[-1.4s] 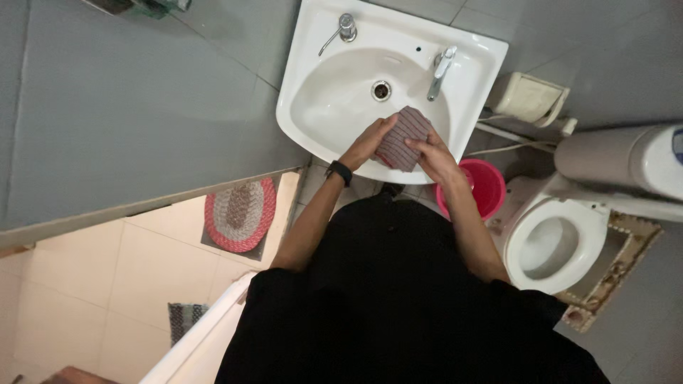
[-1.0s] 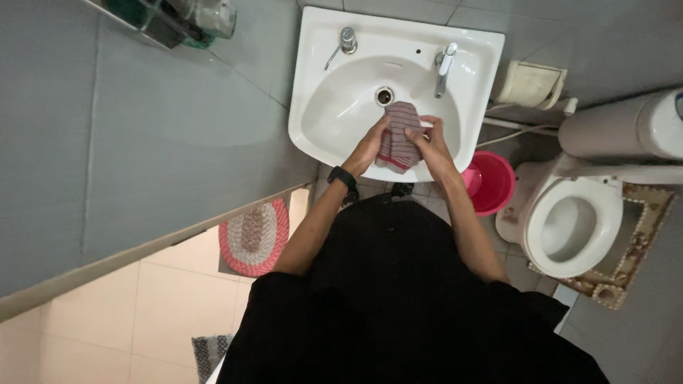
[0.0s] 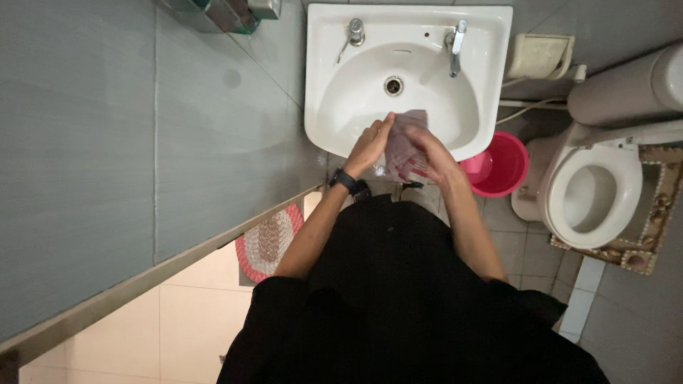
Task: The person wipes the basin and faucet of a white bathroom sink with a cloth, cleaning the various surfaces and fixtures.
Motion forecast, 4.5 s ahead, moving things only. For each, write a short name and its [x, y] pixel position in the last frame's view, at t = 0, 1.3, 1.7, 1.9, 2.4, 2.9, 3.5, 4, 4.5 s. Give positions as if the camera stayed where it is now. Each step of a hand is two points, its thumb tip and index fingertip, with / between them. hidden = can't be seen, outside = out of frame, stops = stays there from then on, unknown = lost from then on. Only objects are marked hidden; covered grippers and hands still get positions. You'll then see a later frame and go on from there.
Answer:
grey and red striped cloth: [407, 145] [401, 156] [422, 153] [430, 143] [485, 102] outside [499, 13] [491, 73] [511, 49]
left hand: [391, 120]/[391, 133] [398, 139]/[371, 110] [422, 150]/[412, 146] [427, 135]/[421, 128] [473, 122]/[473, 101] [473, 45]/[458, 35] [478, 32]/[466, 23] [473, 40]/[461, 26] [601, 158]/[650, 140]
right hand: [409, 130]/[400, 123] [403, 165]/[408, 152] [434, 143]/[432, 132] [448, 130]/[452, 126] [486, 110]/[508, 98] [503, 16]/outside [499, 35]/[500, 12] [494, 97]/[492, 85] [504, 73]/[510, 54]

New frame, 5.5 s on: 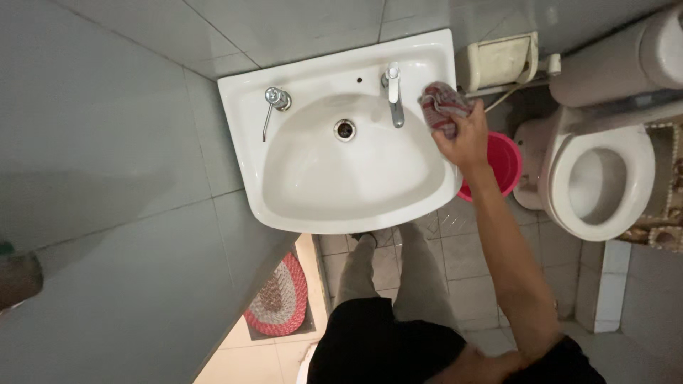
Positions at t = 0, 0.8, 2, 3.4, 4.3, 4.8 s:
grey and red striped cloth: [444, 108] [449, 93] [433, 86] [434, 62] [431, 59] [440, 70]
left hand: [540, 382]/[543, 377] [495, 334]/[498, 327] [439, 108]/[438, 98] [440, 86]/[437, 57] [444, 67]/[440, 48] [432, 106]/[435, 88]
right hand: [438, 130]/[443, 108] [444, 115]/[449, 95] [421, 250]/[407, 235] [400, 347]/[390, 337] [437, 301]/[424, 294] [446, 96]/[448, 62]

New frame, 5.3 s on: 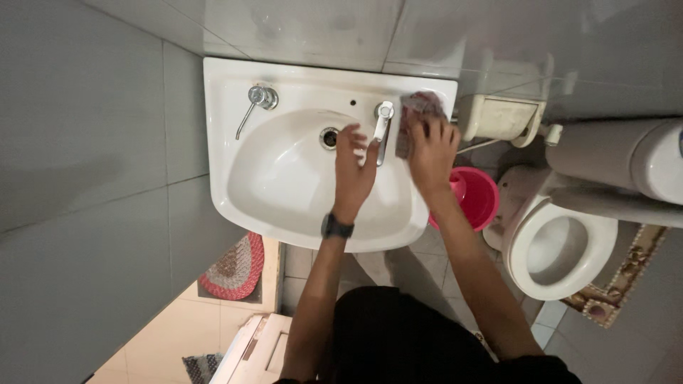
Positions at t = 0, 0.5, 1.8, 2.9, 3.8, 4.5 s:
grey and red striped cloth: [420, 117] [437, 99] [447, 112] [422, 103] [389, 170] [377, 145]
left hand: [375, 147]/[360, 128] [383, 124]/[367, 111] [390, 125]/[378, 102] [380, 120]/[369, 96] [370, 131]/[377, 115] [359, 132]/[364, 135]
right hand: [412, 133]/[413, 112] [418, 120]/[455, 90] [438, 115]/[463, 102] [412, 134]/[430, 106] [405, 162]/[396, 150] [382, 129]/[377, 129]

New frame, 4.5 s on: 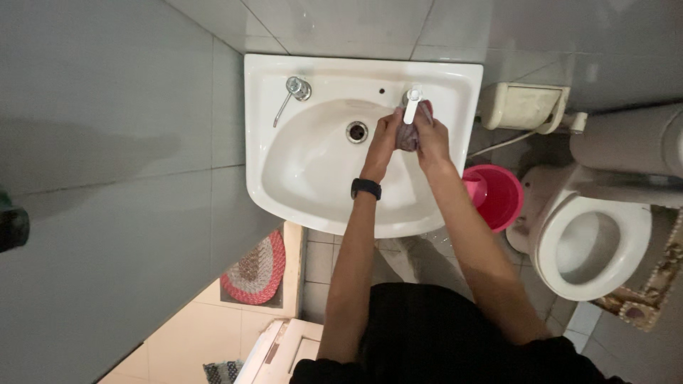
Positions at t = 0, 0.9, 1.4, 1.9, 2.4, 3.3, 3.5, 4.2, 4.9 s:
left hand: [395, 115]/[398, 120] [402, 113]/[400, 116] [398, 106]/[395, 109] [396, 104]/[394, 107] [401, 108]/[397, 111] [403, 112]/[395, 116] [404, 110]/[398, 121] [407, 101]/[410, 108] [408, 90]/[414, 101]
right hand: [418, 111]/[411, 113] [424, 115]/[434, 124] [422, 109]/[429, 113] [419, 108]/[430, 111] [424, 113]/[433, 116] [427, 111]/[434, 120] [426, 108]/[435, 116] [433, 111]/[436, 127] [436, 103]/[438, 113]

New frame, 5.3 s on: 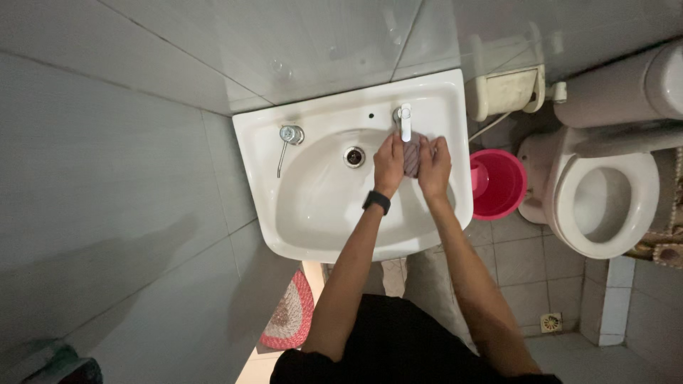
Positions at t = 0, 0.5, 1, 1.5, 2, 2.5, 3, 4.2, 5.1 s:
grey and red striped cloth: [412, 155] [412, 158] [413, 163] [411, 156] [413, 144] [402, 204] [398, 134] [389, 117] [397, 141]
left hand: [396, 134]/[401, 137] [396, 137]/[401, 142] [396, 142]/[402, 148] [395, 136]/[399, 143] [395, 125]/[402, 126] [383, 184]/[388, 189] [390, 140]/[382, 135] [387, 130]/[384, 128] [396, 158]/[391, 157]
right hand: [424, 139]/[429, 152] [426, 145]/[428, 159] [426, 155]/[427, 168] [423, 142]/[428, 154] [424, 132]/[430, 139] [416, 188]/[421, 197] [399, 143]/[413, 131] [395, 129]/[403, 123] [406, 166]/[411, 159]

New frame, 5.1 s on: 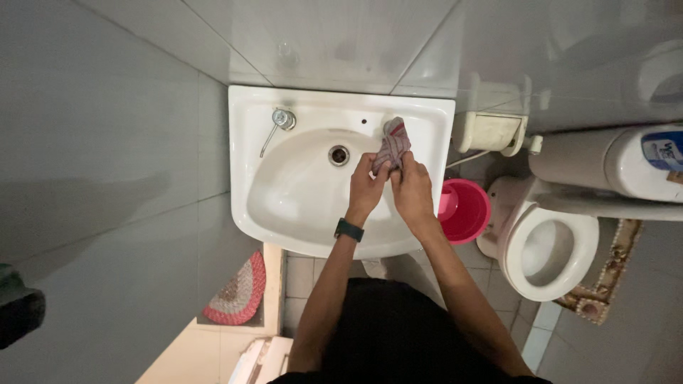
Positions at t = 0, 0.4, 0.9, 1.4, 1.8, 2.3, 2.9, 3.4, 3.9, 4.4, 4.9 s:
grey and red striped cloth: [393, 146] [425, 181] [432, 138] [419, 130] [392, 116] [362, 144] [343, 210] [351, 203] [328, 188] [396, 218] [441, 195]
left hand: [388, 162]/[384, 159] [415, 197]/[415, 192] [408, 130]/[403, 124] [401, 128]/[397, 126] [387, 135]/[378, 124] [354, 178]/[344, 165] [335, 195]/[338, 192] [341, 193]/[343, 182] [318, 185]/[312, 181] [373, 225]/[370, 211] [450, 226]/[437, 200]
right hand: [396, 171]/[402, 165] [428, 194]/[430, 187] [423, 156]/[427, 128] [421, 144]/[431, 126] [406, 121]/[391, 112] [360, 161]/[361, 152] [347, 197]/[345, 190] [380, 194]/[382, 187] [363, 187]/[365, 188] [406, 212]/[417, 203] [437, 223]/[464, 209]

